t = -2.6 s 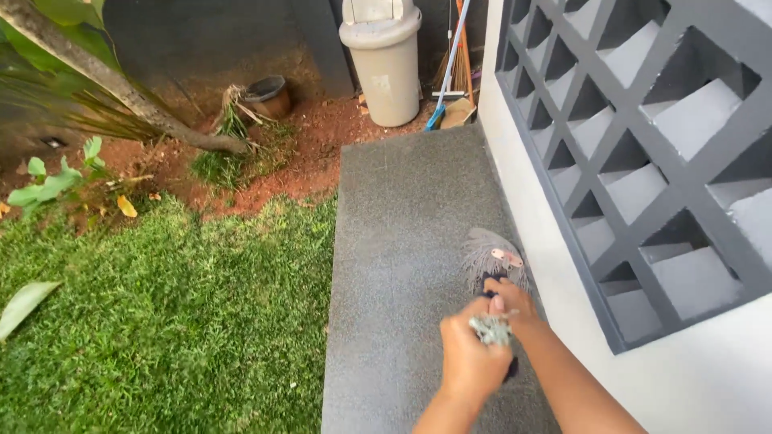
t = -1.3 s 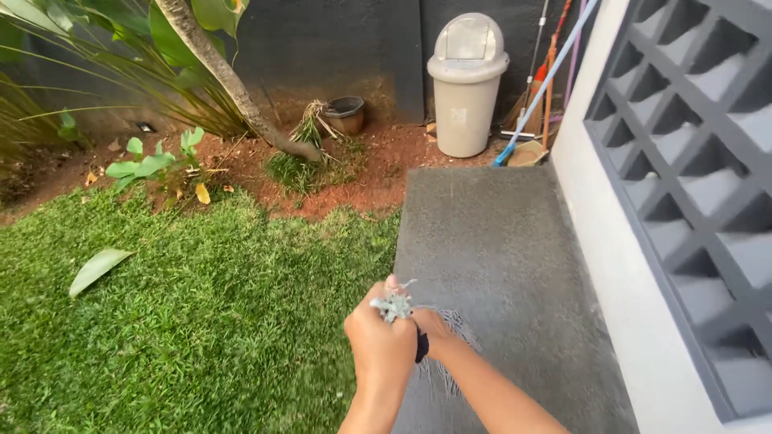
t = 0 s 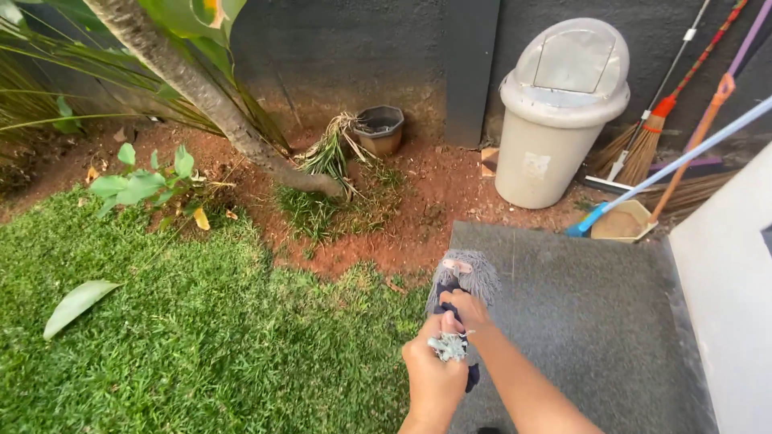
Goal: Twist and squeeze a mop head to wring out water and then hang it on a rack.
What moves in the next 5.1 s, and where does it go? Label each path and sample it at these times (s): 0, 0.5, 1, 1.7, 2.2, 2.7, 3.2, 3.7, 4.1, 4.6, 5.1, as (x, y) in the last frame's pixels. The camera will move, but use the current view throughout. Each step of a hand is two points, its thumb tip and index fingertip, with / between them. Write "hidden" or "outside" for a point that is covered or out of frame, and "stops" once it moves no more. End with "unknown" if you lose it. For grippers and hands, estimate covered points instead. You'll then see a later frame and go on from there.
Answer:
string mop with navy cloth wrapped on its handle: (452, 301) (446, 249) (531, 255) (561, 286) (480, 328) (354, 214) (145, 247) outside outside hidden hidden
left hand: (450, 316)/(457, 333) (444, 240)/(449, 257) (545, 213)/(551, 213) (562, 250)/(561, 273) (495, 254)/(507, 258) (248, 200)/(204, 175) (212, 334)/(188, 336) outside outside unknown
right hand: (445, 310)/(443, 302) (442, 268)/(440, 263) (513, 252)/(515, 257) (538, 299)/(553, 292) (457, 333)/(464, 329) (341, 220)/(341, 217) (101, 239)/(103, 232) outside outside unknown

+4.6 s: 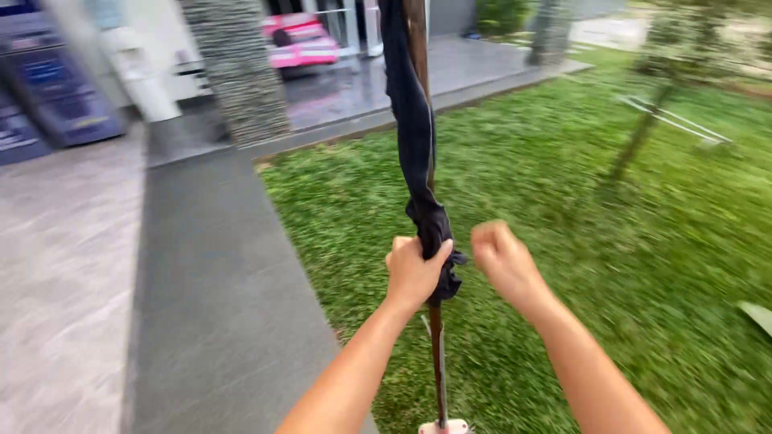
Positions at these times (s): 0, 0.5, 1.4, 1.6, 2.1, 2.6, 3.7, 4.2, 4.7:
string mop with navy cloth wrapped on its handle: (428, 223) (296, 220) outside outside outside outside hidden hidden hidden
left hand: (450, 247)/(430, 261) (319, 227)/(307, 237) outside outside outside unknown
right hand: (478, 246)/(476, 238) (304, 267)/(321, 257) outside outside outside outside unknown

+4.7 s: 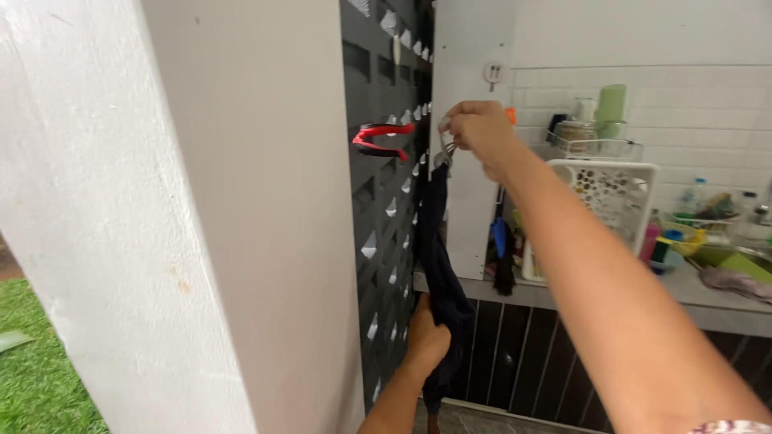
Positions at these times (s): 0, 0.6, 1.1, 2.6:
string mop with navy cloth wrapped on its handle: (446, 313) (392, 255) (368, 244) hidden
left hand: (437, 327)/(433, 292) (388, 270)/(385, 250) (366, 262)/(355, 241) unknown
right hand: (448, 122)/(442, 120) (370, 98)/(369, 98) (347, 104)/(343, 100) unknown

